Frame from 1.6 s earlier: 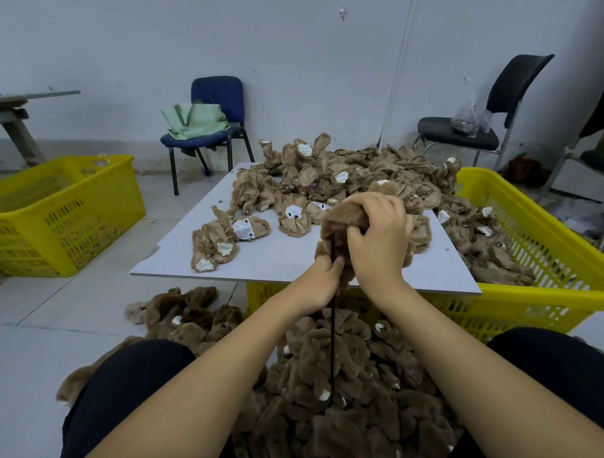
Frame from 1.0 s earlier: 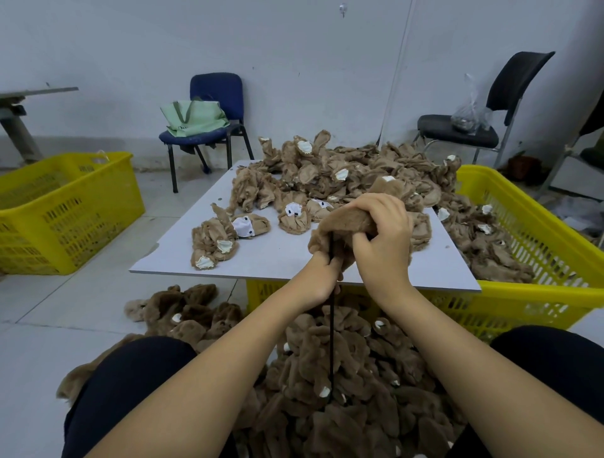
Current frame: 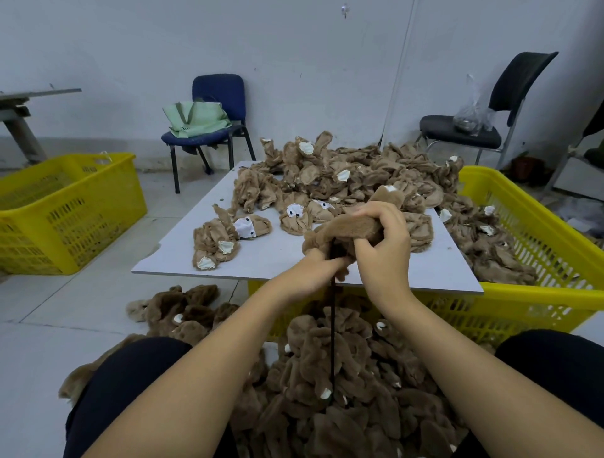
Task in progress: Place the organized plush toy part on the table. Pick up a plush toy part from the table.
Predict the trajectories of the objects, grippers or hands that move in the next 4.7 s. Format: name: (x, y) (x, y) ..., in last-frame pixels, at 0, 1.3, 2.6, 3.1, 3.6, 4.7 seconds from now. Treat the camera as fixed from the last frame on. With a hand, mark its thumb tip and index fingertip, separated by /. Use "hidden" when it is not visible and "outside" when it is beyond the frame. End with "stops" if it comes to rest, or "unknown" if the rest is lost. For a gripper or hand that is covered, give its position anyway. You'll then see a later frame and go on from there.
brown plush toy skin: (344, 232) (314, 220) (326, 223) (326, 223) (338, 211) (336, 213)
left hand: (347, 256)/(353, 260) (314, 246)/(322, 256) (347, 269)/(358, 268) (351, 273)/(361, 265) (345, 255)/(359, 249) (325, 219)/(324, 210)
right hand: (363, 238)/(354, 218) (331, 268)/(338, 256) (327, 241)/(332, 238) (332, 246)/(334, 247) (336, 219)/(333, 226) (351, 227)/(341, 215)

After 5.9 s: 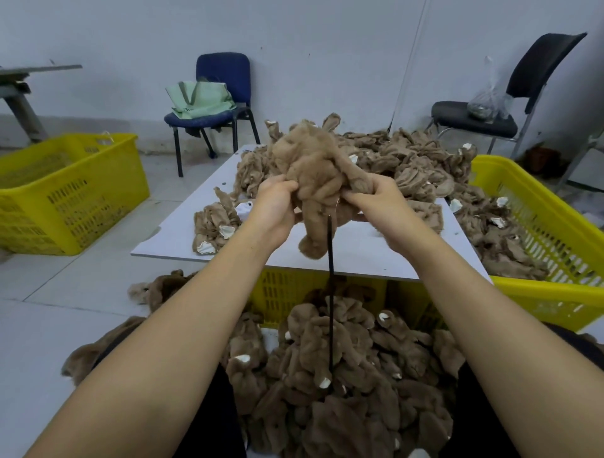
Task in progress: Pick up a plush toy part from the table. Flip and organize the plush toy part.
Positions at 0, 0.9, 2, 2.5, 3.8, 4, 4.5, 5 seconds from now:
brown plush toy skin: (317, 178) (332, 206) (335, 191) (332, 167) (342, 210) (344, 206) (355, 189) (342, 207)
left hand: (295, 188)/(309, 180) (308, 200)/(311, 204) (312, 215)/(317, 197) (318, 207)/(307, 193) (320, 209)/(308, 210) (327, 204)/(321, 221) (345, 226)/(326, 216) (348, 227)/(324, 219)
right hand: (341, 191)/(339, 195) (348, 189)/(320, 195) (337, 206)/(322, 212) (335, 206)/(320, 213) (341, 241)/(334, 240) (341, 233)/(332, 230) (341, 236)/(334, 230) (356, 220)/(344, 216)

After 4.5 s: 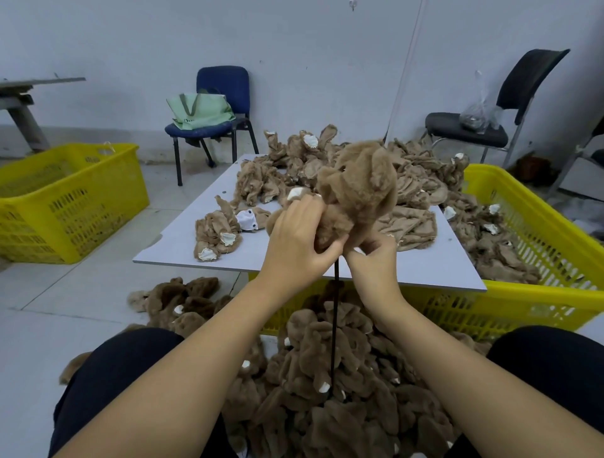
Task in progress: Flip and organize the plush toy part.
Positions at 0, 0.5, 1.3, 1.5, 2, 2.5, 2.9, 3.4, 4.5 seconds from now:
brown plush toy skin: (351, 196) (340, 214) (331, 257) (334, 253) (331, 258) (328, 255) (328, 263) (327, 248) (326, 260)
left hand: (342, 231)/(325, 222) (346, 232)/(323, 225) (343, 237)/(334, 250) (342, 230)/(340, 237) (341, 228)/(339, 235) (332, 220)/(326, 230) (342, 232)/(335, 236) (336, 223)/(326, 233) (337, 251)/(329, 263)
right hand: (339, 241)/(332, 234) (353, 226)/(342, 222) (325, 234)/(320, 246) (334, 229)/(324, 235) (340, 249)/(329, 258) (337, 252)/(333, 255) (340, 255)/(335, 261) (334, 239)/(330, 246) (331, 264)/(323, 268)

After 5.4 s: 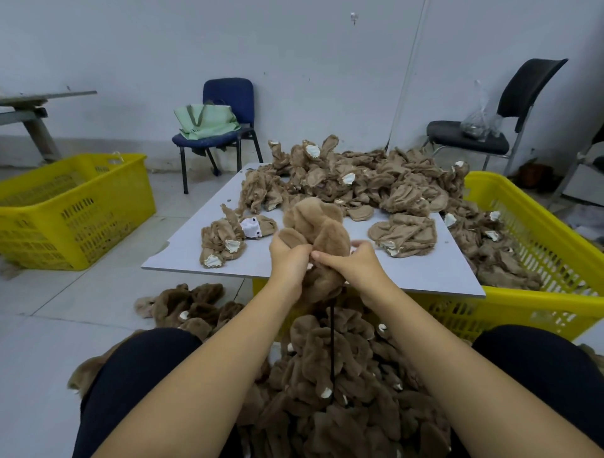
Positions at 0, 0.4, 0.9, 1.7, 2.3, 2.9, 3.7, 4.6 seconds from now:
brown plush toy skin: (319, 244) (334, 228) (324, 256) (326, 247) (333, 234) (337, 229) (332, 231) (323, 222)
left hand: (309, 252)/(303, 237) (313, 239)/(328, 221) (322, 249)/(327, 224) (338, 219)/(332, 217) (337, 222)/(321, 225) (324, 226)/(320, 228) (314, 227)/(306, 234) (333, 258)/(339, 252)
right hand: (312, 253)/(339, 245) (320, 247)/(331, 235) (318, 264)/(316, 250) (340, 224)/(329, 235) (341, 210)/(346, 241) (346, 208)/(332, 218) (346, 231)/(332, 219) (352, 239)/(345, 236)

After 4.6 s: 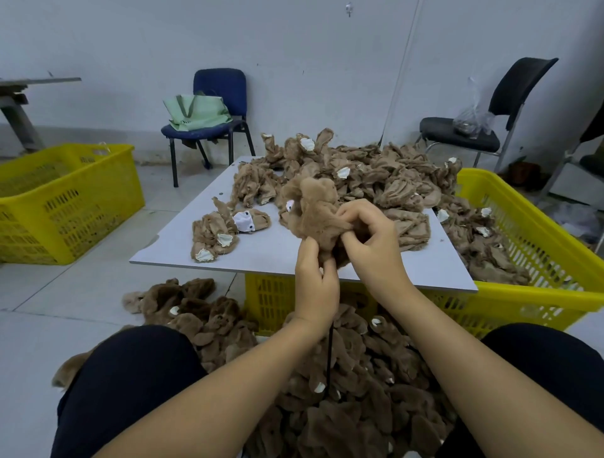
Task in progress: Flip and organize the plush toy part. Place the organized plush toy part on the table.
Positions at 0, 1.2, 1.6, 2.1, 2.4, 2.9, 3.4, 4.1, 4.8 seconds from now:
brown plush toy skin: (319, 215) (327, 253) (337, 238) (322, 256) (321, 259) (326, 259) (323, 254) (320, 268) (323, 255)
left hand: (328, 252)/(334, 246) (329, 248)/(319, 240) (332, 232)/(328, 231) (339, 243)/(324, 246) (330, 239)/(325, 245) (336, 240)/(330, 239) (331, 240)/(332, 229) (336, 243)/(340, 247) (326, 245)/(331, 227)
right hand: (348, 233)/(341, 230) (350, 247)/(346, 244) (361, 240)/(362, 236) (344, 252)/(340, 235) (351, 256)/(340, 263) (349, 264)/(339, 268) (338, 259)/(327, 261) (342, 271)/(339, 276) (342, 268)/(338, 275)

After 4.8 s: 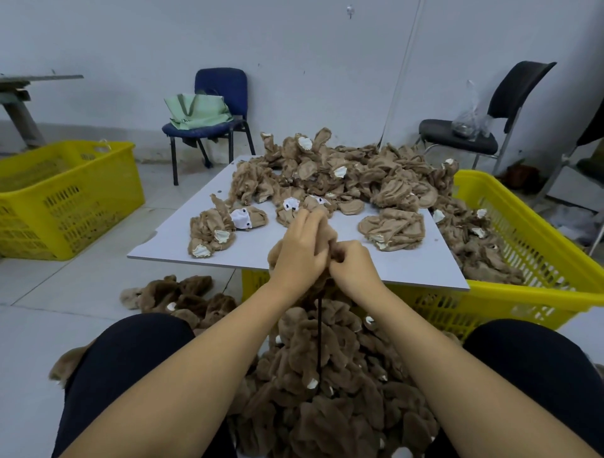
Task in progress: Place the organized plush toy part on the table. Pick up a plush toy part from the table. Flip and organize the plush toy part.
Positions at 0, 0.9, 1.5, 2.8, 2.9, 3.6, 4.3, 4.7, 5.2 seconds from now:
brown plush toy skin: (316, 250) (321, 238) (318, 249) (319, 232) (321, 233) (313, 238) (317, 262) (325, 239) (329, 241)
left hand: (319, 240)/(324, 223) (331, 225)/(325, 232) (317, 233)/(328, 228) (305, 238)/(316, 212) (299, 238)/(316, 215) (318, 215)/(310, 227) (316, 212)/(318, 243) (322, 203)/(312, 205) (298, 225)/(317, 205)
right hand: (335, 264)/(331, 271) (340, 253)/(338, 257) (341, 254)/(329, 257) (347, 238)/(341, 245) (349, 239)/(345, 246) (324, 237)/(334, 249) (331, 243)/(326, 248) (342, 218)/(338, 227) (338, 210)/(327, 209)

